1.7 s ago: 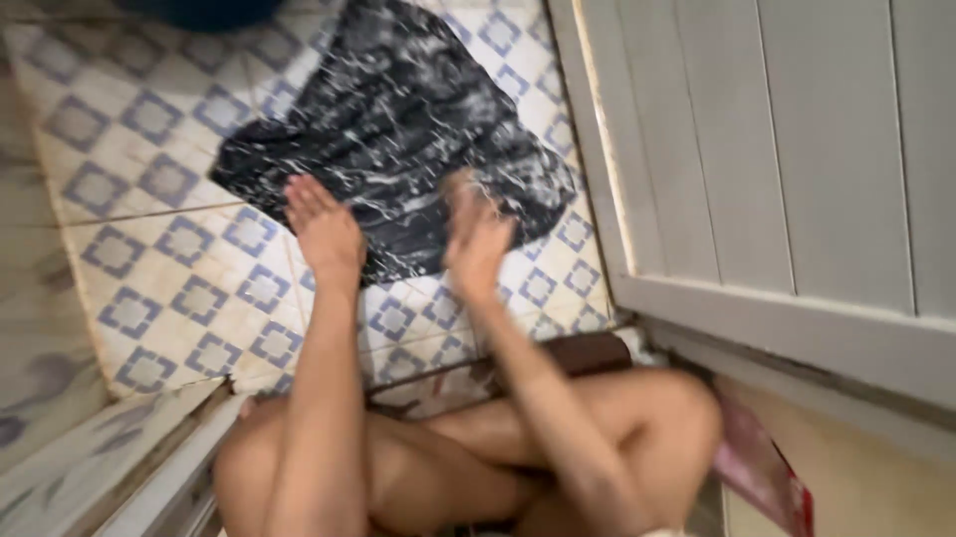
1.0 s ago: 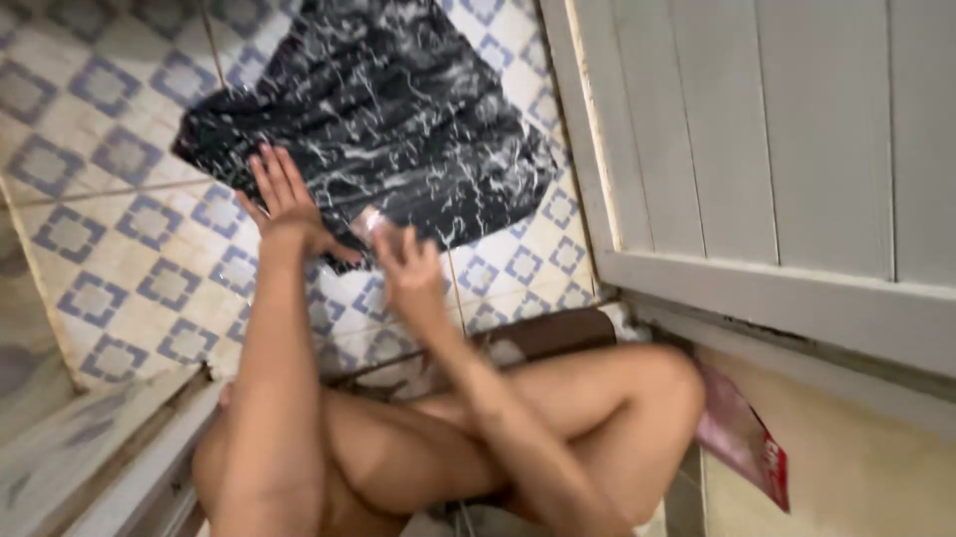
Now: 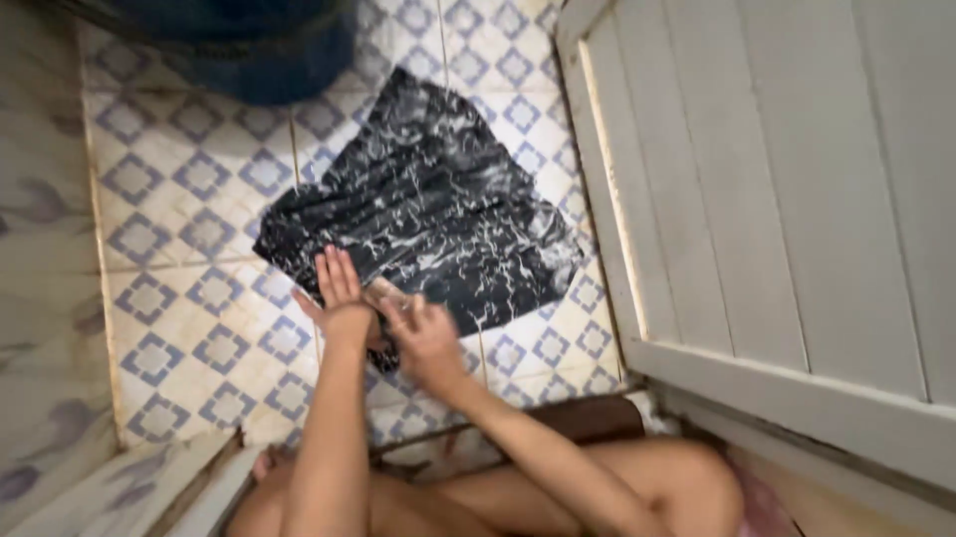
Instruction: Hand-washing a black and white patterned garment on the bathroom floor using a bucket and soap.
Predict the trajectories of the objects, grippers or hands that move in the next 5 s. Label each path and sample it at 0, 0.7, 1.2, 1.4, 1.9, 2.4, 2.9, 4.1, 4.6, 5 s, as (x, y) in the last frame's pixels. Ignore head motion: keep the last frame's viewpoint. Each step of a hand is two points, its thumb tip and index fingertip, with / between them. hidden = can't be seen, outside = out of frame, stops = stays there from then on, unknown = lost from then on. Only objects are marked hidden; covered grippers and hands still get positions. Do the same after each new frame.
black and white patterned shorts: (418, 216) (429, 216) (428, 198) (413, 209) (421, 206) (416, 191) (442, 170) (459, 231) (578, 152) (534, 126)
small brown scrub brush: (388, 298) (395, 263) (348, 250) (489, 124) (456, 125) (388, 104) (326, 196) (586, 278) stops
left hand: (385, 327)/(334, 246) (350, 283)/(294, 194) (347, 283)/(259, 201) (345, 279)/(254, 198) (320, 247)/(190, 222) (312, 239)/(173, 215) (295, 227)/(166, 211) (311, 256)/(313, 221) (492, 223)/(458, 198) (602, 195)/(565, 140)
right hand: (423, 319)/(414, 289) (439, 271)/(416, 246) (391, 258)/(357, 242) (488, 161)/(472, 131) (453, 171)/(439, 136) (394, 135)/(377, 111) (365, 209)/(329, 182) (411, 326)/(417, 317) (684, 5)/outside unknown

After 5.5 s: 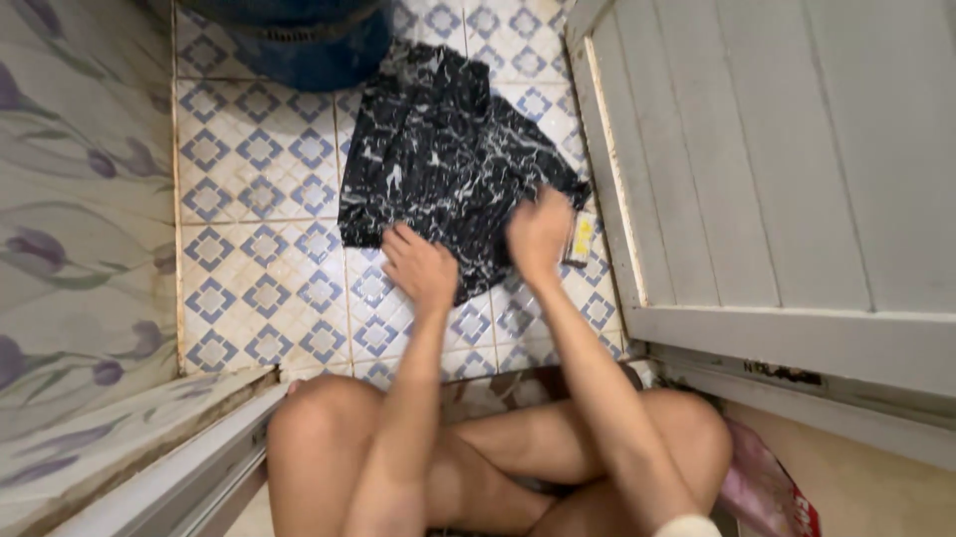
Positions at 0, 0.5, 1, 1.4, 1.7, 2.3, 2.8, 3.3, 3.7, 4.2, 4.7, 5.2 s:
black and white patterned shorts: (448, 167) (446, 175) (434, 172) (434, 164) (434, 166) (438, 170) (440, 158) (440, 160) (436, 154) (425, 162) (431, 160) (438, 175)
small brown scrub brush: (578, 239) (554, 216) (441, 275) (529, 173) (556, 178) (535, 147) (459, 183) (439, 197) (436, 155) (484, 67) (477, 60) (508, 158)
left hand: (443, 250)/(395, 229) (430, 252)/(348, 226) (451, 294)/(374, 234) (451, 289)/(375, 231) (452, 288)/(369, 231) (442, 270)/(358, 218) (422, 254)/(347, 208) (423, 256)/(342, 202) (424, 237)/(348, 196) (410, 248)/(336, 188) (418, 246)/(345, 188) (451, 279)/(451, 281)
right hand: (518, 213)/(532, 199) (540, 225)/(571, 201) (446, 287)/(442, 254) (524, 213)/(523, 187) (540, 203)/(531, 184) (527, 173)/(522, 149) (479, 182)/(459, 167) (457, 185)/(445, 175) (444, 169)/(435, 158) (480, 82)/(475, 58) (480, 79)/(467, 48) (520, 173)/(505, 140)

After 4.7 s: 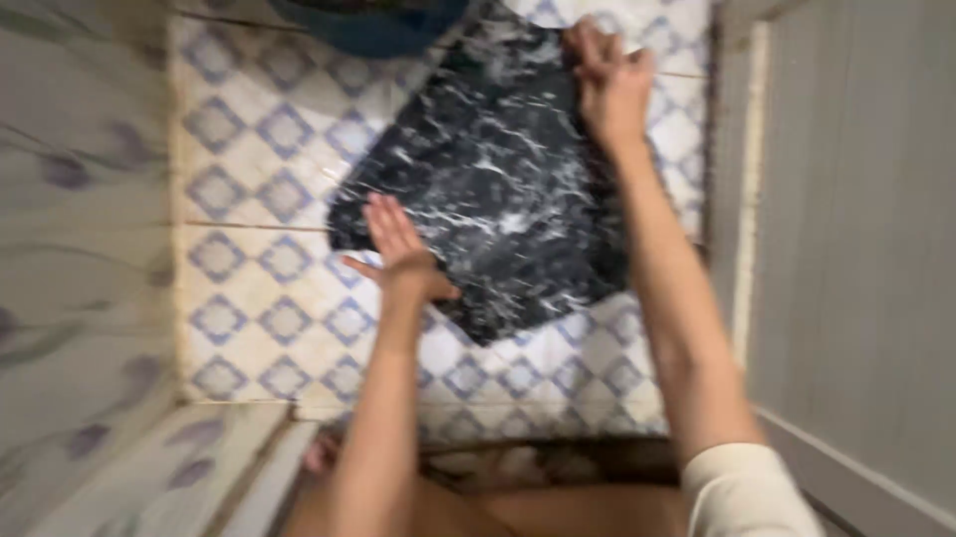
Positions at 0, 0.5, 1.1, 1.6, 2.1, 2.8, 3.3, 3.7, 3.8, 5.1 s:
black and white patterned shorts: (493, 179) (497, 198) (551, 272) (560, 232) (563, 223) (556, 235) (557, 205) (563, 220) (556, 220) (619, 385)
small brown scrub brush: (587, 49) (605, 224) (542, 243) (442, 298) (408, 296) (508, 155) (439, 265) (485, 264) (482, 297) (663, 428)
left hand: (456, 286)/(375, 196) (487, 328)/(486, 325) (455, 331)/(370, 278) (426, 310)/(410, 311) (419, 301)/(408, 300) (427, 301)/(404, 300) (417, 296)/(400, 297) (422, 300)/(399, 295) (426, 301)/(400, 296) (581, 438)/(565, 409)
right hand: (582, 75)/(577, 28) (609, 227)/(603, 187) (553, 245)/(525, 227) (475, 286)/(438, 283) (443, 286)/(413, 263) (534, 158)/(514, 133) (473, 270)/(435, 257) (527, 248)/(521, 222) (529, 275)/(501, 262) (544, 350)/(533, 316)

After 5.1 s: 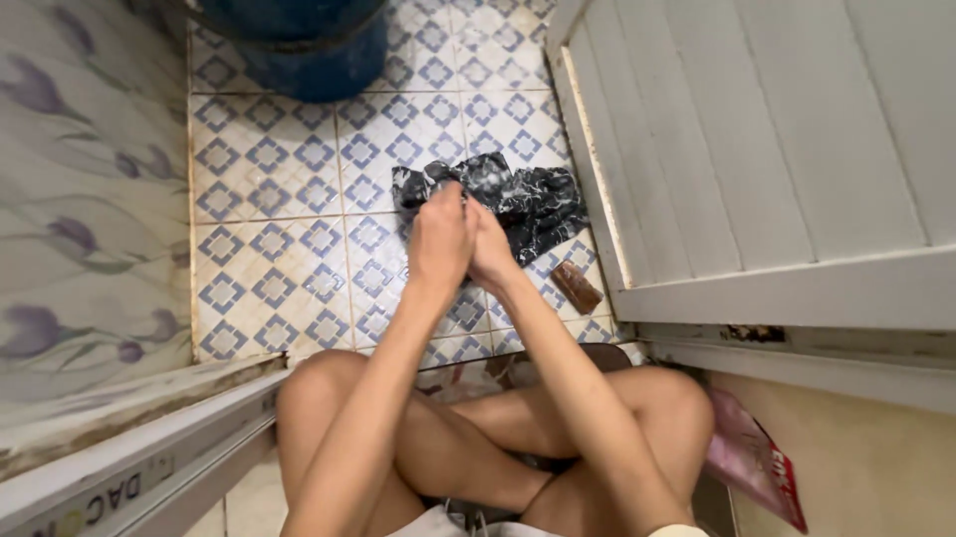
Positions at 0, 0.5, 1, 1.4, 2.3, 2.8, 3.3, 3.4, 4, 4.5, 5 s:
black and white patterned shorts: (500, 201) (441, 165) (475, 175) (439, 189) (438, 92) (431, 168) (499, 183) (488, 167) (489, 188) (469, 198) (470, 136)
left hand: (470, 207)/(457, 192) (503, 185)/(491, 181) (541, 208)/(533, 187) (394, 122)/(370, 137) (319, 101)/(342, 112) (417, 106)/(429, 59) (540, 159)/(555, 131) (511, 135)/(533, 121) (582, 276)/(600, 212) (453, 143)/(457, 145) (378, 42)/(381, 59)
right hand: (461, 211)/(451, 195) (494, 163)/(483, 168) (442, 150)/(428, 148) (459, 177)/(449, 174) (594, 20)/(595, 28) (514, 131)/(514, 122) (510, 132)/(484, 125) (490, 137)/(477, 129) (511, 164)/(472, 157) (498, 178)/(478, 183) (605, 102)/(640, 89)

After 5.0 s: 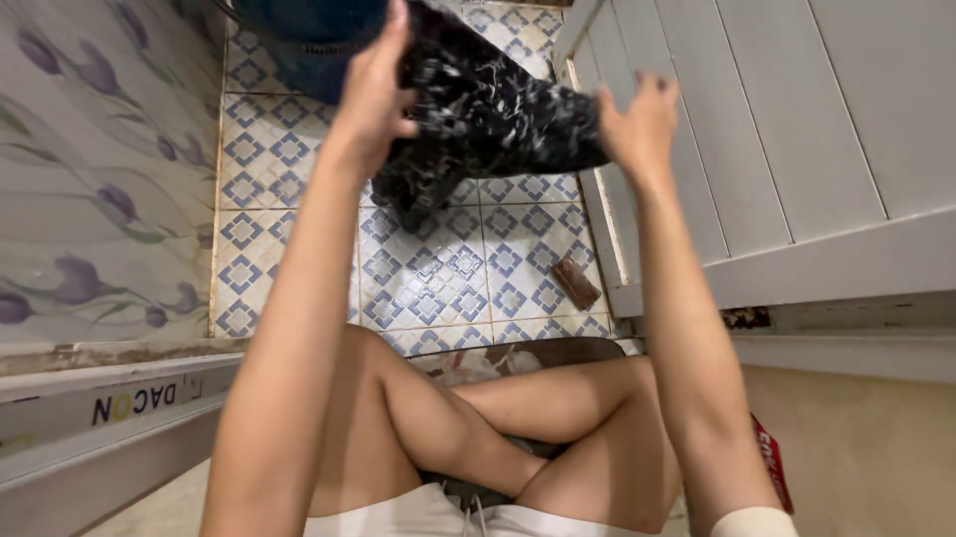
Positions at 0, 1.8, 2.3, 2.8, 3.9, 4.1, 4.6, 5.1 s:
black and white patterned shorts: (478, 112) hidden hidden (486, 54) (430, 162) (433, 163) (423, 153) (416, 157)
small brown scrub brush: (575, 283) (575, 283) (575, 283) (575, 283) (495, 182) (489, 185) (426, 201) (446, 80)

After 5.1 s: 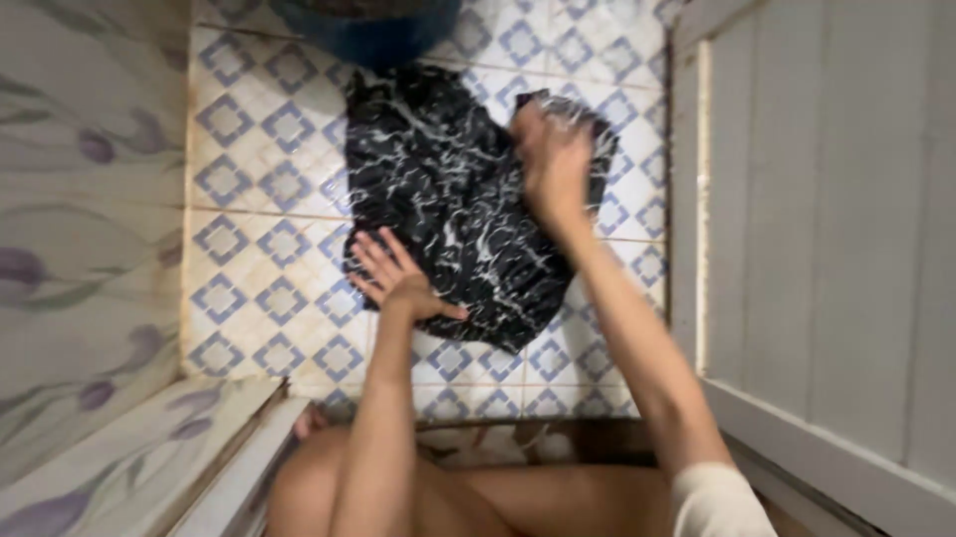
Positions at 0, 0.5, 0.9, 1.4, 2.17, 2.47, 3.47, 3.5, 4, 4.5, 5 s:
small brown scrub brush: (535, 127) (598, 107) (569, 181) (525, 258) (549, 333) (534, 266) (519, 291) (510, 309) (553, 229) (636, 141) (586, 103)
left hand: (462, 320)/(376, 233) (470, 308)/(379, 228) (477, 309)/(382, 235) (476, 309)/(381, 233) (498, 339)/(501, 337) (488, 336)/(473, 333) (488, 331)/(488, 336) (490, 329)/(488, 333) (477, 329)/(462, 318) (480, 323)/(459, 300) (472, 321)/(468, 326)
right hand: (530, 161)/(520, 138) (588, 123)/(587, 97) (585, 192)/(564, 173) (546, 248)/(524, 238) (556, 348)/(549, 317) (540, 274)/(530, 256) (535, 298)/(524, 274) (527, 319)/(515, 293) (562, 246)/(541, 237) (626, 162)/(634, 131) (579, 142)/(570, 112)

